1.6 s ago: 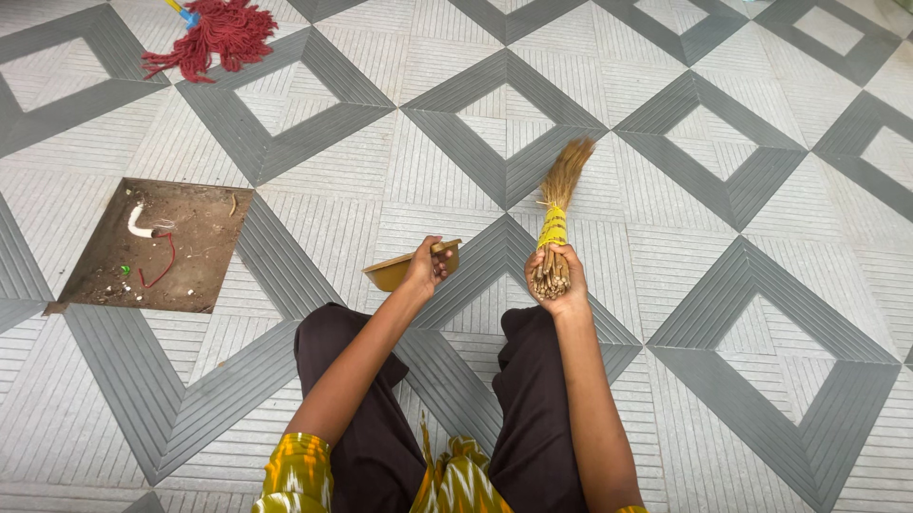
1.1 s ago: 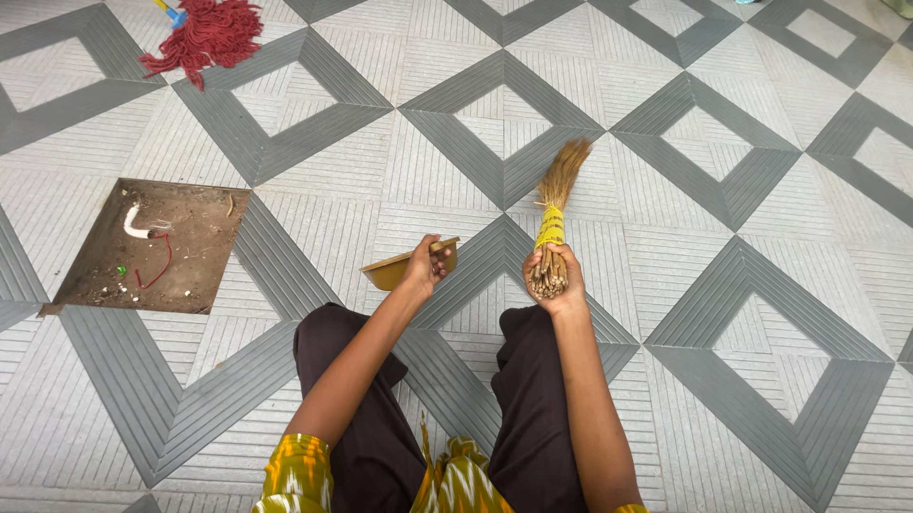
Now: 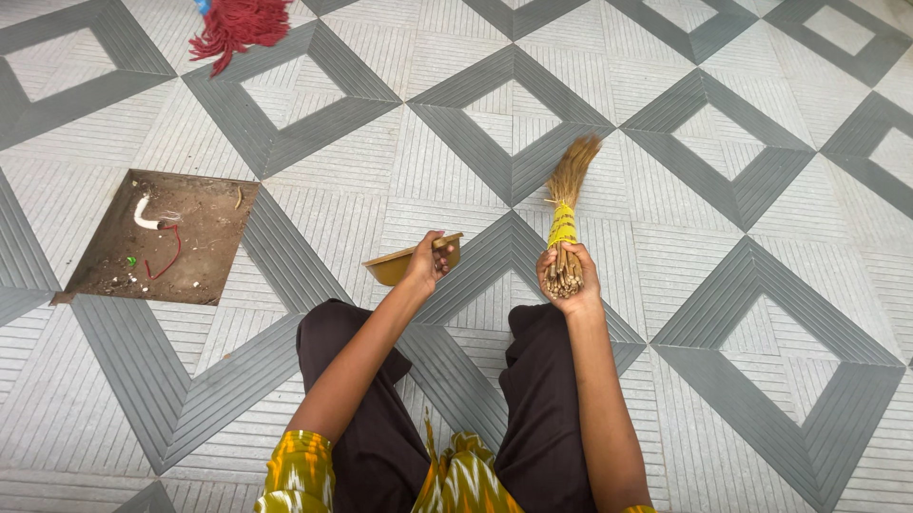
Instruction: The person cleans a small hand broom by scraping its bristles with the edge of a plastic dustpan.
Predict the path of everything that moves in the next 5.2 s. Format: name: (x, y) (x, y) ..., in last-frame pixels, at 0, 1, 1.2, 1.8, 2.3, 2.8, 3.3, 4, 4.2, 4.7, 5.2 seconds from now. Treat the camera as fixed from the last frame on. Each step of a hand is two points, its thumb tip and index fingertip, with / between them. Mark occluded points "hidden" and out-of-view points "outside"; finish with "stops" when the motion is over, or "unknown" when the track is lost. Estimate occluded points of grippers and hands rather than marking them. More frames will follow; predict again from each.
straw hand broom with yellow binding: (564, 222) (517, 226) (461, 229) (472, 211) (642, 224) (653, 279) (578, 232) (417, 223) stops
tan plastic dustpan: (402, 264) (385, 257) (345, 246) (381, 242) (381, 240) (365, 250) (378, 253) (379, 266) (391, 260) (393, 267) (396, 266)
left hand: (441, 232)/(444, 245) (422, 219)/(427, 228) (393, 203)/(395, 208) (412, 198)/(416, 208) (427, 210)/(434, 213) (413, 212)/(421, 221) (422, 216)/(431, 224) (429, 224)/(443, 230) (433, 230)/(447, 235) (440, 233)/(455, 241) (440, 233)/(455, 239)
right hand: (566, 244)/(555, 246) (509, 254)/(500, 260) (463, 270)/(457, 278) (554, 242)/(510, 254) (666, 231)/(653, 231) (643, 238)/(634, 243) (570, 238)/(567, 243) (475, 252)/(447, 272) (483, 254)/(454, 273) (487, 261)/(456, 279) (487, 262)/(456, 280)

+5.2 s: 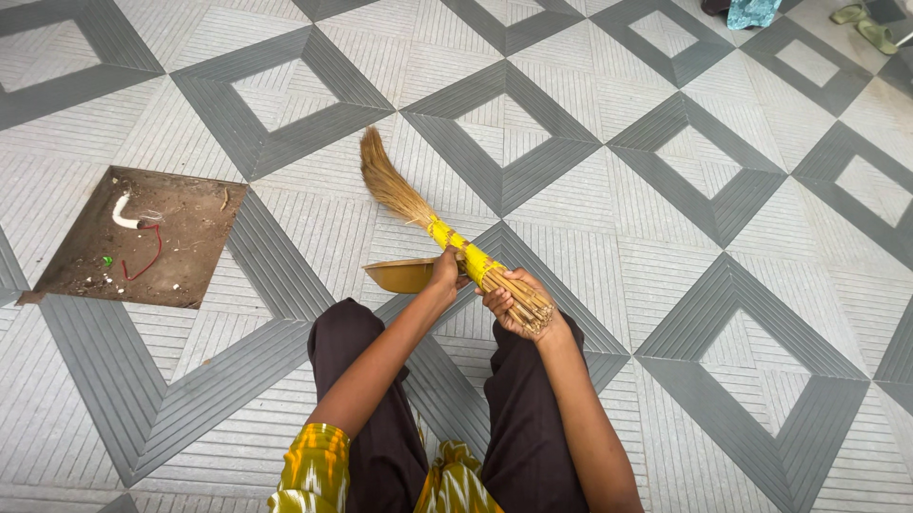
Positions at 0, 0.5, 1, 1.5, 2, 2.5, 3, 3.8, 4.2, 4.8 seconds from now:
straw hand broom with yellow binding: (445, 235) (496, 230) (668, 263) (740, 320) (633, 275) (471, 231) (484, 229) (662, 271) (622, 257) (393, 260)
tan plastic dustpan: (407, 275) (434, 270) (437, 272) (419, 249) (387, 255) (371, 235) (389, 253) (381, 247) (376, 253) (325, 249)
left hand: (452, 243)/(466, 251) (466, 247)/(478, 257) (453, 254)/(463, 266) (429, 267)/(442, 268) (425, 250)/(432, 251) (413, 219)/(417, 225) (428, 233)/(428, 239) (417, 236)/(412, 241) (409, 235)/(407, 240) (384, 213)/(385, 219)
right hand: (509, 273)/(477, 290) (576, 265)/(535, 271) (725, 312)/(674, 299) (750, 326)/(736, 318) (604, 267)/(595, 269) (487, 264)/(469, 274) (551, 265)/(513, 272) (708, 313)/(663, 301) (613, 274)/(603, 274) (434, 283)/(415, 299)

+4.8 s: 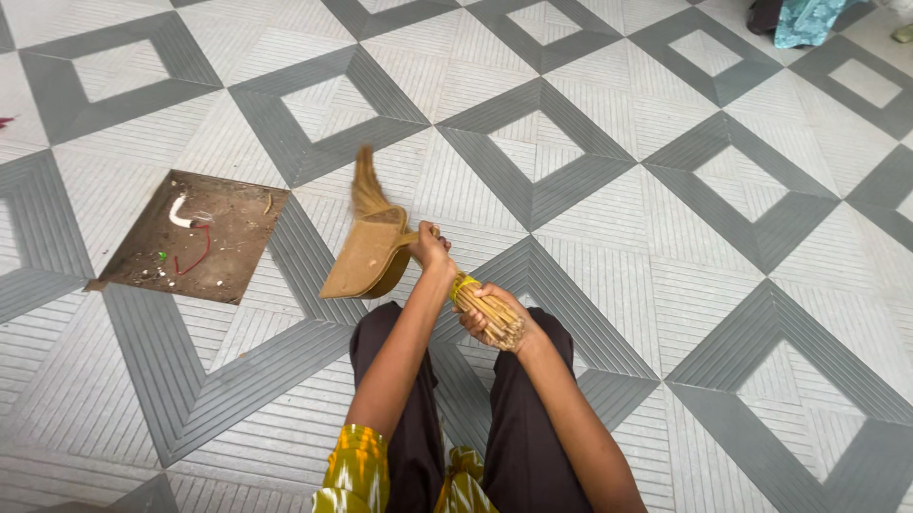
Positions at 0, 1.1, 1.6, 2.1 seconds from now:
straw hand broom with yellow binding: (439, 268) (747, 315) (738, 334) (605, 246)
tan plastic dustpan: (371, 255) (369, 251) (388, 258) (441, 252)
left hand: (429, 223)/(430, 229) (387, 243)/(384, 245) (411, 246)/(407, 250) (477, 243)/(478, 249)
right hand: (478, 292)/(458, 307) (789, 355)/(745, 337) (709, 310)/(694, 310) (597, 268)/(580, 276)

